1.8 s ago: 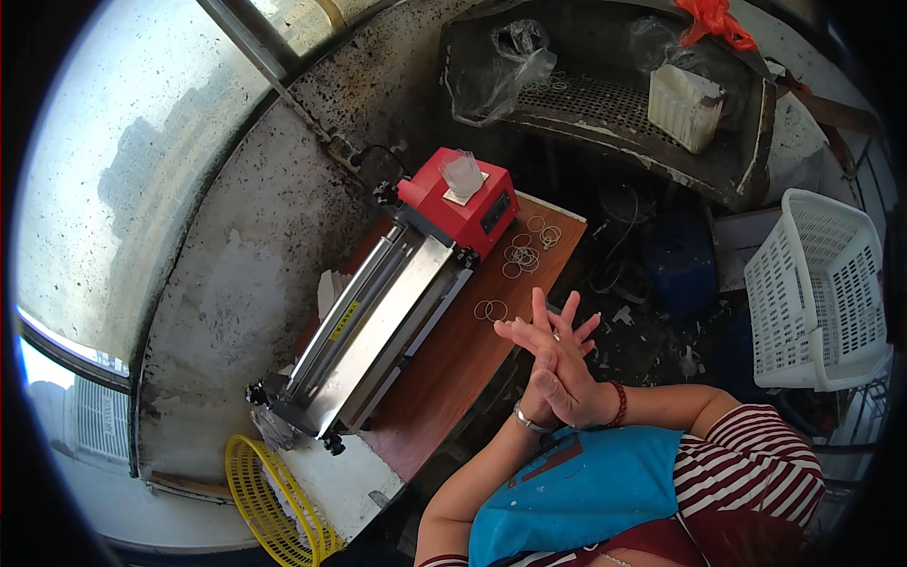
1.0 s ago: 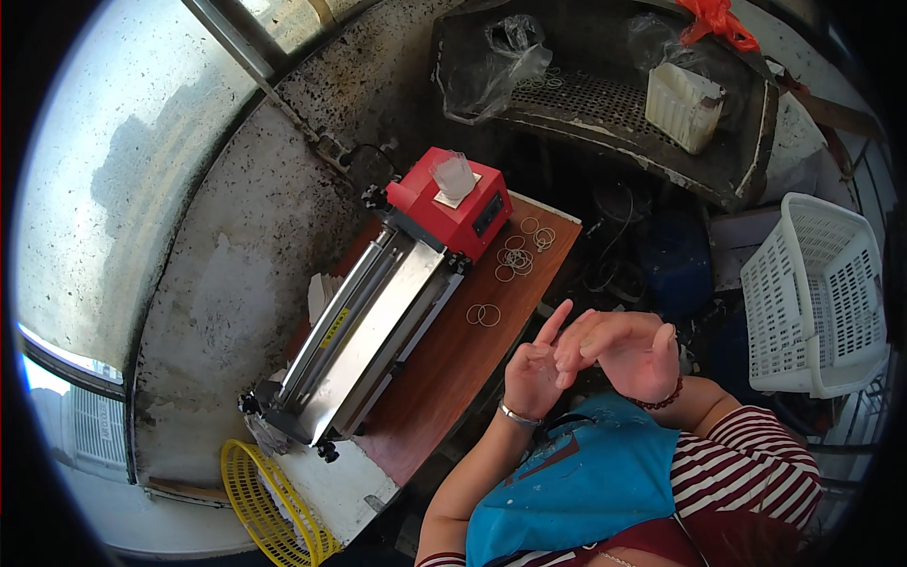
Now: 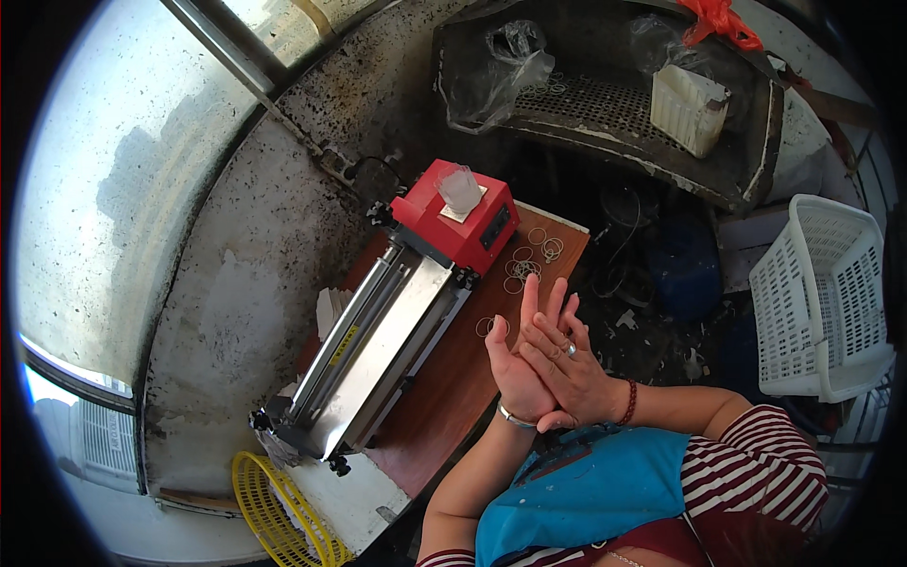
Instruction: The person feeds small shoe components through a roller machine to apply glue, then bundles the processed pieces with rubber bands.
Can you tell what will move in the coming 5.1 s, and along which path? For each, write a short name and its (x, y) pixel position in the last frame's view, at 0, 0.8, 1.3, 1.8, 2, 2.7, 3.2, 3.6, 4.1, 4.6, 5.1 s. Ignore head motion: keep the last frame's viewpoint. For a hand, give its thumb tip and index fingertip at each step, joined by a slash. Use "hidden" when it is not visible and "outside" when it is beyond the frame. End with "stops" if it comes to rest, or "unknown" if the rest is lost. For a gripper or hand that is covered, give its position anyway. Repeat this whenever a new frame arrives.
single white shoe piece: hidden hidden hidden hidden hidden hidden hidden (334, 338) (309, 318) (335, 313) (339, 317)
left hand: (495, 316)/(534, 277) (460, 317)/(510, 263) (514, 357)/(523, 318) (349, 296)/(354, 275) (319, 300)/(311, 295) (341, 328)/(342, 336) (333, 333)/(342, 338) (326, 339)/(327, 342) (295, 318)/(297, 321) (329, 326)/(330, 323) (336, 321)/(328, 327)
right hand: (538, 427)/(525, 345) (561, 438)/(546, 393) (549, 329)/(533, 330) (502, 321)/(506, 331) (487, 356)/(492, 356) (492, 364)/(495, 364) (494, 369)/(497, 368) (492, 372)/(498, 372) (492, 376)/(498, 376) (501, 381)/(508, 382) (508, 385)/(517, 387)

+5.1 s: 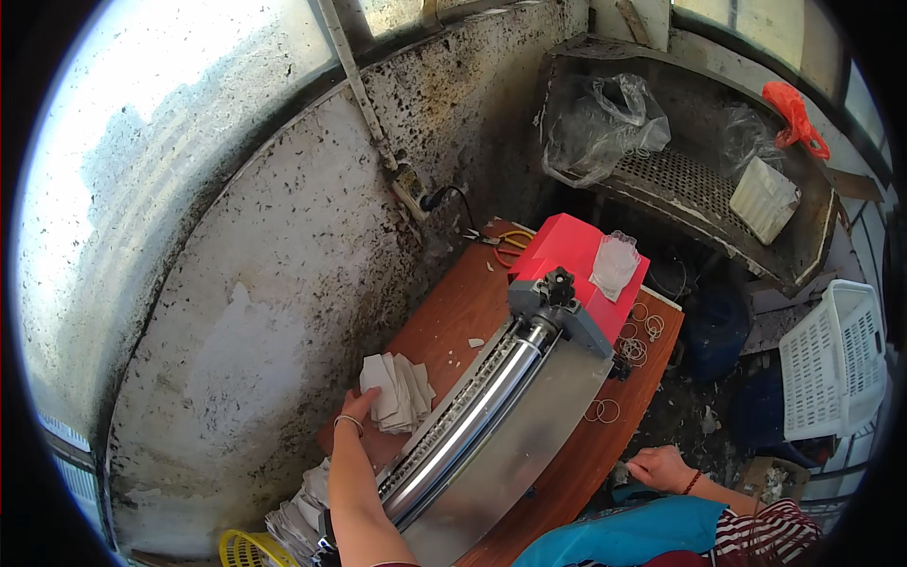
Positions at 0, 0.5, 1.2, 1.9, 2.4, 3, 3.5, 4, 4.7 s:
thick stack of white shoe pieces: (400, 393) (399, 391) (402, 386) (404, 382) (400, 373) (567, 453) (693, 457) (672, 481) (639, 558)
left hand: (377, 389)/(357, 391) (379, 391)/(375, 397) (385, 384)/(379, 395) (404, 377)/(390, 375) (385, 364)/(396, 364) (415, 453)/(437, 400) (645, 510)/(603, 471) (634, 536)/(608, 499) outside/(590, 559)
right hand: (630, 469)/(636, 469) (620, 474)/(625, 473) (615, 473)/(620, 472) (615, 475)/(620, 473) (618, 473)/(622, 472) (584, 429)/(561, 362) (654, 450)/(617, 435) (642, 403)/(632, 401) (596, 407)/(597, 405)

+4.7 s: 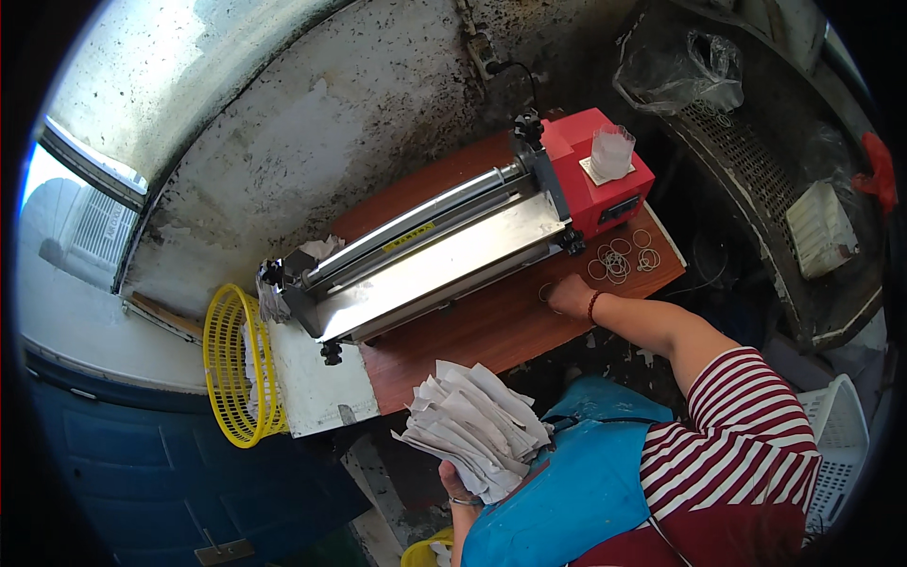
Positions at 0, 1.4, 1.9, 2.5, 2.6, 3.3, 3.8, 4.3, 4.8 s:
thick stack of white shoe pieces: (472, 428) (448, 468) (463, 474) (465, 472) (467, 475) (444, 481) (435, 489) stops
pair of rubber bands: (547, 293) (435, 452) (386, 467) (391, 472) (392, 479) (417, 507) (394, 537) (411, 518) (414, 524)
left hand: (444, 465)/(456, 423) (454, 493)/(439, 454) (474, 504)/(452, 468) (475, 504)/(455, 466) (472, 504)/(456, 468) (449, 489)/(452, 469) (442, 484)/(451, 472) (437, 509)/(441, 481) (441, 498)/(434, 480)
right hand: (559, 303)/(561, 302) (447, 425)/(433, 434) (399, 462)/(398, 455) (395, 465)/(407, 462) (403, 484)/(411, 471) (463, 490)/(457, 486) (433, 534)/(432, 532) (450, 503)/(444, 501) (440, 510)/(437, 507)

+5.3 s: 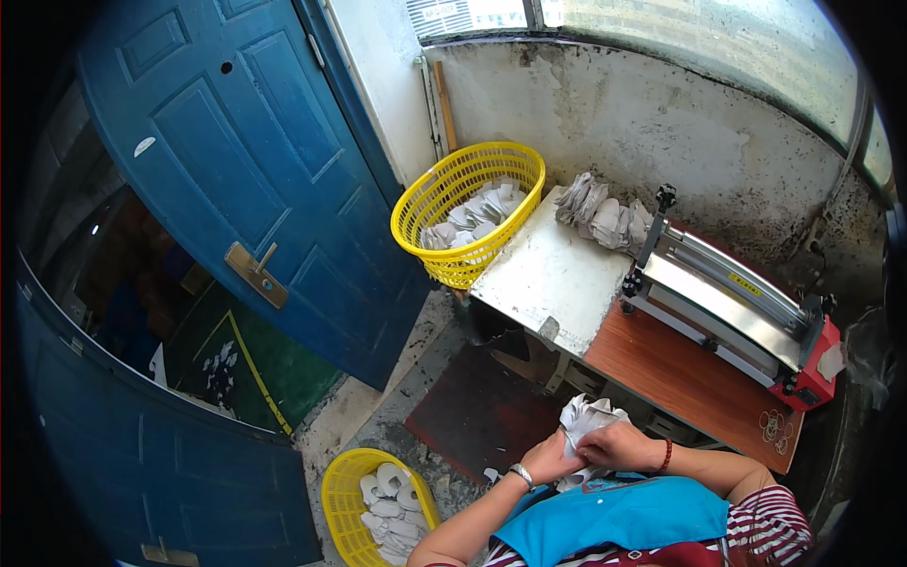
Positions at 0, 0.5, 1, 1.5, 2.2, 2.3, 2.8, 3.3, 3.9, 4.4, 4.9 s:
thick stack of white shoe pieces: (591, 432) (586, 400) (575, 365) (529, 310) (506, 193) (506, 193) (506, 193) (506, 193) (506, 193) hidden hidden
pair of rubber bands: (571, 441) (585, 399) (577, 355) (540, 276) hidden hidden hidden hidden hidden hidden hidden
small bundle of white shoe pieces: (574, 198) (574, 198) (574, 198) (574, 198) (574, 198) (577, 190) (582, 195) (554, 223) (578, 304) (645, 377) (679, 373)
small bundle of white shoe pieces: (591, 207) (591, 207) (591, 207) (591, 207) (591, 207) (591, 207) (591, 204) (563, 213) (590, 312) (695, 405) (728, 423)
rubber band: hidden hidden hidden hidden hidden hidden hidden hidden hidden (637, 385) (669, 381)
rubber band: hidden hidden hidden hidden hidden hidden hidden hidden (586, 318) (694, 408) (725, 426)
left hand: (588, 459)/(570, 426) (593, 414)/(577, 391) (582, 374)/(566, 368) (522, 294)/(513, 292) (557, 211)/(552, 191) (577, 209)/(566, 189) (584, 217)/(570, 189) (541, 223)/(557, 226) (567, 329)/(569, 311) (634, 372)/(644, 383) (672, 375)/(677, 387)
right hand: (585, 455)/(583, 452) (603, 409)/(600, 405) (601, 367)/(598, 356) (582, 303)/(578, 290) (613, 352)/(612, 347) (615, 362)/(614, 356) (615, 404)/(613, 402) (611, 372)/(608, 369) (575, 327)/(598, 316) (693, 410)/(691, 402) (732, 436)/(738, 433)

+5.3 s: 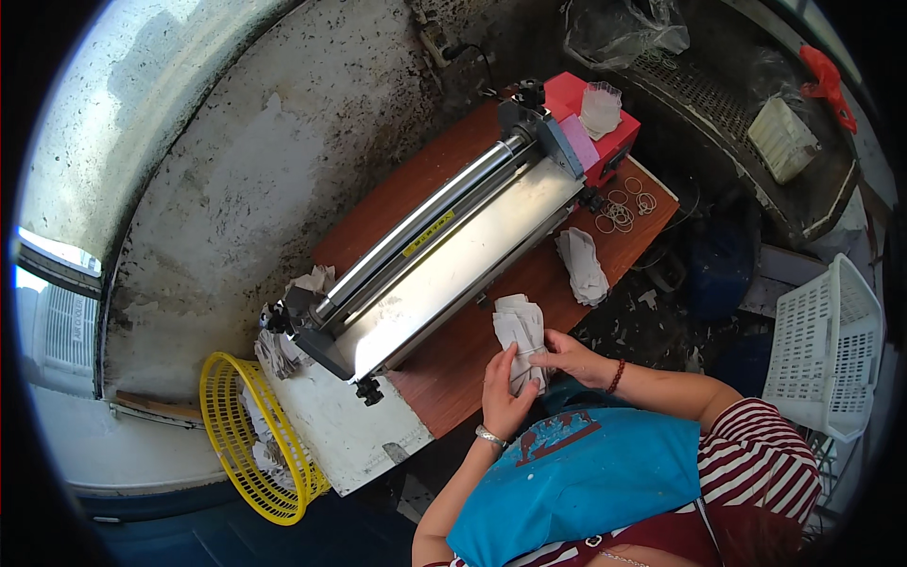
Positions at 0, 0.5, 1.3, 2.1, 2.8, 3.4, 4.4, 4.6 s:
small bundle of white shoe pieces: (520, 342) (534, 354) (533, 344) (594, 365) (558, 341) (544, 311) (581, 285) (581, 285)
small bundle of white shoe pieces: (581, 265) (581, 265) (581, 265) (581, 265) (581, 265) (580, 273) (572, 313) (572, 317)
rubber band: (527, 352) (541, 364) (558, 346) (598, 317) (624, 230) (633, 240) stops
rubber band: (584, 274) (584, 274) (584, 274) (584, 274) (584, 274) (582, 282) (582, 320) (581, 328)
left hand: (530, 380)/(510, 345) (526, 356)/(528, 338) (520, 349)/(508, 328) (565, 387)/(556, 350) (535, 340)/(529, 328) (528, 329)/(486, 309) (573, 322)/(567, 307) (584, 338)/(570, 312)
right hand: (531, 364)/(522, 338) (549, 344)/(540, 328) (583, 358)/(571, 355) (581, 305)/(577, 311) (619, 233)/(615, 222) (579, 283)/(591, 252) (595, 312)/(589, 307) (596, 317)/(592, 309)

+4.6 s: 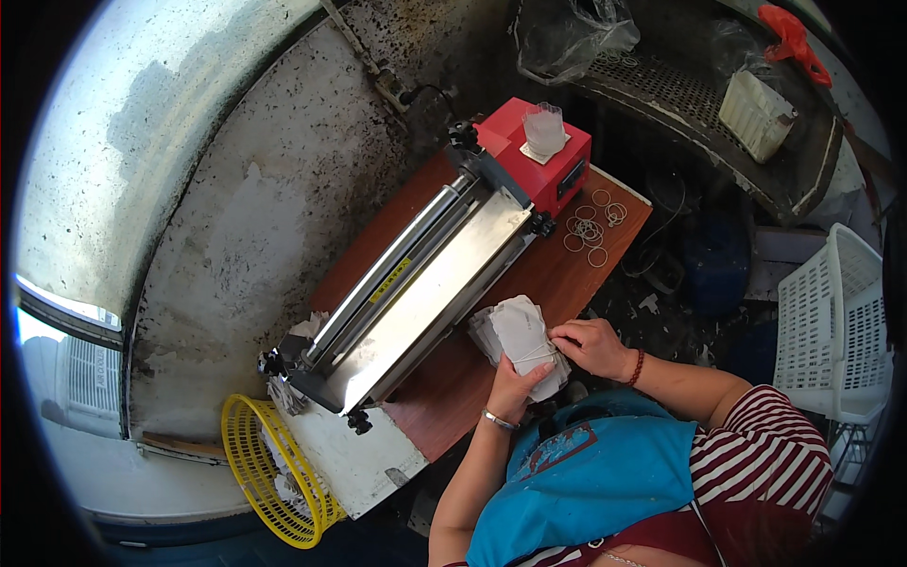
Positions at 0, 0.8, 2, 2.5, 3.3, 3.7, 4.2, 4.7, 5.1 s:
small bundle of white shoe pieces: (527, 344) (515, 348) (510, 361) (513, 366) (510, 371) (483, 370) (483, 373) (521, 334) (521, 309)
rubber band: (536, 354) (535, 358) (535, 372) (528, 374) (523, 382) (490, 378) (493, 328) (577, 213) (579, 220)
left hand: (548, 362)/(536, 337) (529, 358)/(518, 339) (520, 368)/(509, 352) (523, 384)/(509, 353) (540, 390)/(508, 357) (517, 391)/(497, 357) (508, 411)/(513, 356) (530, 381)/(531, 346) (537, 355)/(525, 333)
right hand: (558, 341)/(554, 333) (552, 377)/(547, 368) (550, 392)/(547, 390) (545, 390)/(539, 382) (545, 379)/(541, 372) (523, 371)/(526, 367) (534, 315)/(536, 321) (582, 231)/(581, 233) (588, 237)/(582, 232)

